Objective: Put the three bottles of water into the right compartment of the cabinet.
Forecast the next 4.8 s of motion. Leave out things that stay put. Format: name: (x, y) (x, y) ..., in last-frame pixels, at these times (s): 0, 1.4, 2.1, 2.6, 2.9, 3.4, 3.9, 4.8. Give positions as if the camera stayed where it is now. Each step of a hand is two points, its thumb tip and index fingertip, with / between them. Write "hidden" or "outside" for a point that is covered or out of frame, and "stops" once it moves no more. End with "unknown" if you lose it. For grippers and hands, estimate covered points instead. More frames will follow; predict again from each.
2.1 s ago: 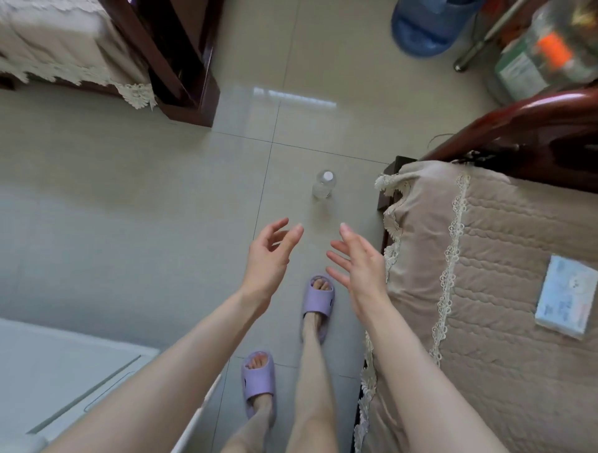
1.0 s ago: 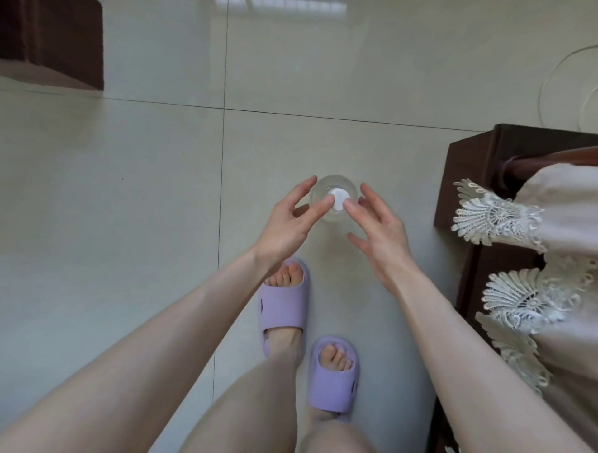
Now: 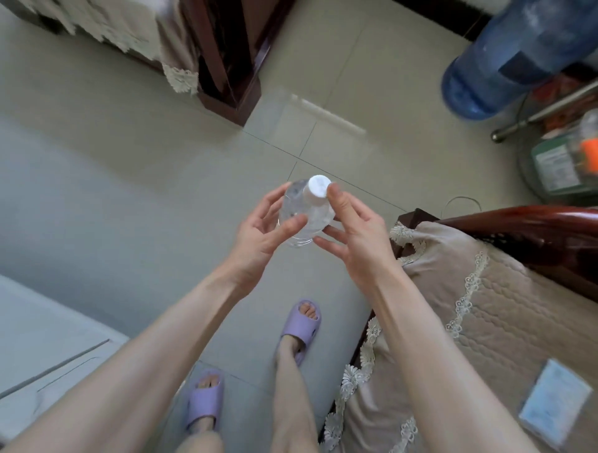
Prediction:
clear water bottle with white cap: (306, 211) outside (38, 438) (23, 427) (22, 424) (3, 430) outside outside
left hand: (310, 220)/(301, 187) outside (41, 431)/(29, 420) (23, 420)/(16, 402) (22, 418)/(25, 401) outside/(1, 401) (15, 425)/(7, 409) outside/(69, 445)
right hand: (327, 186)/(315, 188) outside (30, 428)/(55, 402) (20, 412)/(51, 379) (34, 403)/(59, 383) (22, 403)/(40, 386) (35, 416)/(60, 388) outside

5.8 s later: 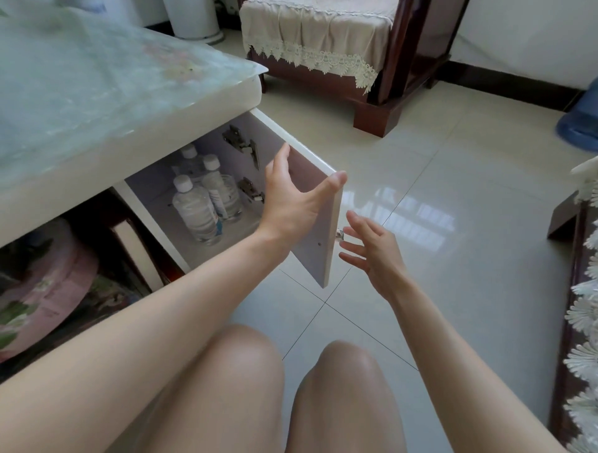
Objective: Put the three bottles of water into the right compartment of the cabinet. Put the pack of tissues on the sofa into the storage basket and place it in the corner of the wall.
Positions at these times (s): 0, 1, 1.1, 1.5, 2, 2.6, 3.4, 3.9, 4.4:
white cabinet door: (297, 191) (229, 200) (224, 198) (208, 195) (197, 191) (182, 179) hidden hidden hidden
left hand: (350, 169)/(291, 140) (206, 212)/(174, 182) (204, 219)/(168, 196) (169, 206)/(113, 199) (150, 194)/(111, 192) (132, 240)/(85, 245) unknown
right hand: (347, 212)/(343, 216) (233, 256)/(237, 257) (221, 254)/(227, 255) (187, 243)/(199, 245) (174, 237)/(187, 240) (154, 247)/(164, 240) unknown

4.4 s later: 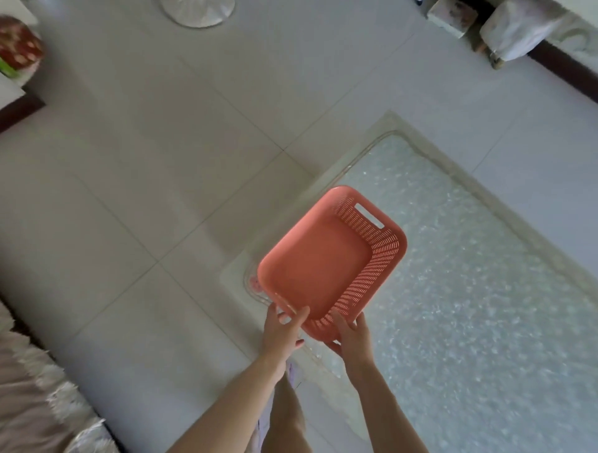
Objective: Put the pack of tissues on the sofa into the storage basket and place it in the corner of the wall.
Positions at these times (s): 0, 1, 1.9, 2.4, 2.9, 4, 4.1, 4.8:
pink plastic storage basket: (332, 263) (18, 162) outside outside outside outside outside outside
left hand: (309, 304)/(283, 295) outside outside outside outside outside outside outside
right hand: (332, 311)/(336, 304) (7, 190)/(19, 184) outside outside outside outside outside outside

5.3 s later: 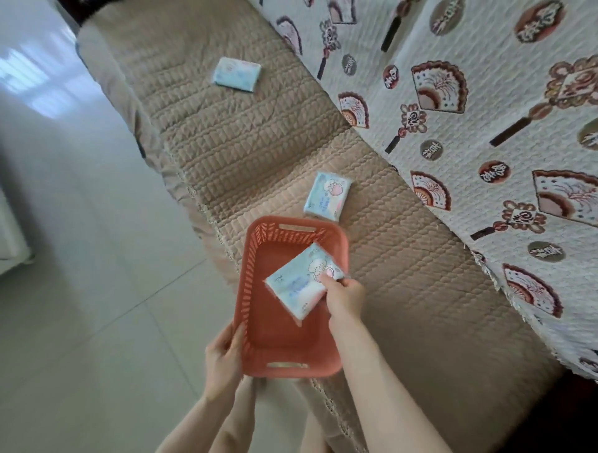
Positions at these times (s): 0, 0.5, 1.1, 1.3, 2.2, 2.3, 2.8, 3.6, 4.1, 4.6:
pink plastic storage basket: (290, 299) (218, 267) (208, 214) (219, 194) (222, 172) (211, 170) (146, 136) (84, 90) (104, 48) (133, 30)
light blue tissue pack: (304, 282) (227, 241) (203, 194) (216, 175) (220, 155) (210, 153) (125, 120) hidden hidden hidden
light blue tissue pack: (328, 196) (328, 196) (328, 196) (326, 194) (317, 173) (308, 155) (176, 138) (106, 98) (121, 60) (143, 39)
left hand: (246, 323)/(252, 314) (173, 299)/(179, 289) (167, 242)/(173, 233) (181, 218)/(187, 209) (180, 191)/(188, 186) (169, 187)/(175, 185) (106, 158)/(116, 156) (45, 117)/(49, 105) (70, 70)/(72, 59) (94, 44)/(103, 48)
right hand: (318, 276)/(322, 276) (222, 256)/(232, 254) (290, 191)/(301, 190) (313, 192)/(324, 194) (310, 172)/(311, 168) (299, 154)/(300, 150) (149, 131)/(150, 128) (98, 103)/(104, 102) (177, 46)/(182, 50) (230, 73)/(249, 80)

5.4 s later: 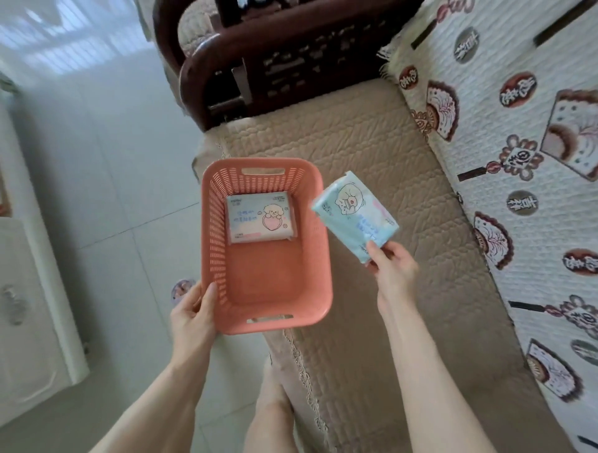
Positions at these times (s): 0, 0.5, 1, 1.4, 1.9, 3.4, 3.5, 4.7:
pink plastic storage basket: (265, 246) (166, 198) (78, 132) (41, 26) outside outside outside outside
light blue tissue pack: (260, 217) (149, 146) hidden hidden hidden hidden hidden hidden
light blue tissue pack: (355, 217) (183, 184) (68, 108) (29, 5) outside outside outside outside
left hand: (215, 282)/(227, 278) (113, 237)/(125, 229) (26, 176)/(38, 166) outside/(5, 59) outside outside outside outside
right hand: (367, 242)/(371, 241) (207, 187)/(205, 187) (91, 148)/(114, 150) (54, 56)/(79, 64) outside outside outside outside

